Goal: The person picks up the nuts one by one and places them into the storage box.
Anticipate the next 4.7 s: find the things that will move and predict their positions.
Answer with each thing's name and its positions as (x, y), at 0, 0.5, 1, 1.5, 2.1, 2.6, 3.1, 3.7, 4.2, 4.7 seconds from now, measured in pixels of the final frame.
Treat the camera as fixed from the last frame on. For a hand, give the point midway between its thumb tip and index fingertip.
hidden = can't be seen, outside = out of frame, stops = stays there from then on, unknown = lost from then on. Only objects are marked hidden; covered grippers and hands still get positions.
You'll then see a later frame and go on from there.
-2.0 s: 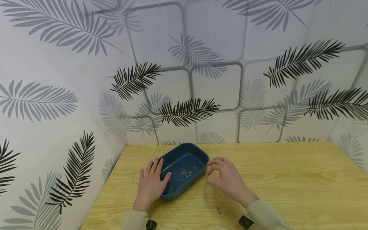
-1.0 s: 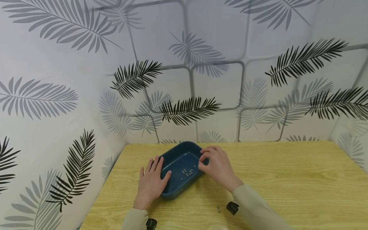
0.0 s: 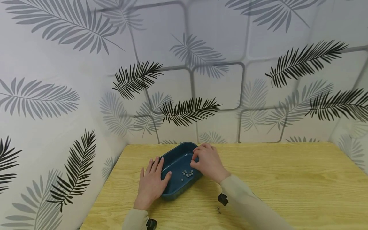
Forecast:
right hand: (193, 159) (191, 160) (190, 163) (188, 160) (190, 160) (195, 161) (201, 166) (209, 175) (213, 188) (216, 197)

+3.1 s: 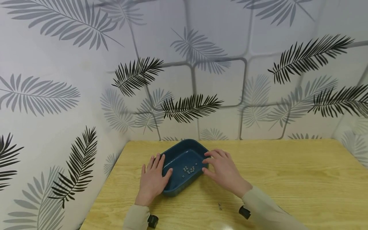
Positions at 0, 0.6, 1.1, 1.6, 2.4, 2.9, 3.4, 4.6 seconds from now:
small metal nut: (221, 209) (221, 209) (221, 209) (221, 209) (221, 209) hidden hidden (218, 184)
right hand: (202, 163) (209, 173) (214, 185) (217, 194) (218, 196) (218, 199) (218, 198) (217, 180)

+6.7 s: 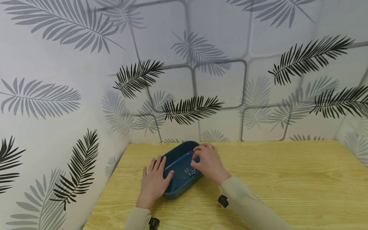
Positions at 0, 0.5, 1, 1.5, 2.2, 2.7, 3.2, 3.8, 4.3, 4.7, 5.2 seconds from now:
right hand: (193, 158) (188, 161) (188, 165) (188, 162) (194, 164) (201, 166) (207, 171) (213, 179) (216, 186) (218, 194) (217, 196)

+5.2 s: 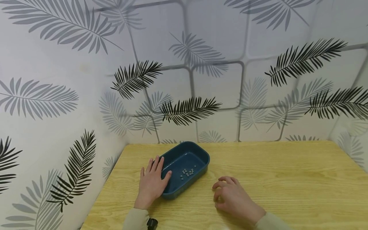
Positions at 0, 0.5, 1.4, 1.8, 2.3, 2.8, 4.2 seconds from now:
small metal nut: hidden hidden (218, 194) (218, 190) (212, 182) (206, 173) hidden
right hand: (215, 196) (216, 197) (219, 187) (218, 185) (213, 178) (206, 170) unknown

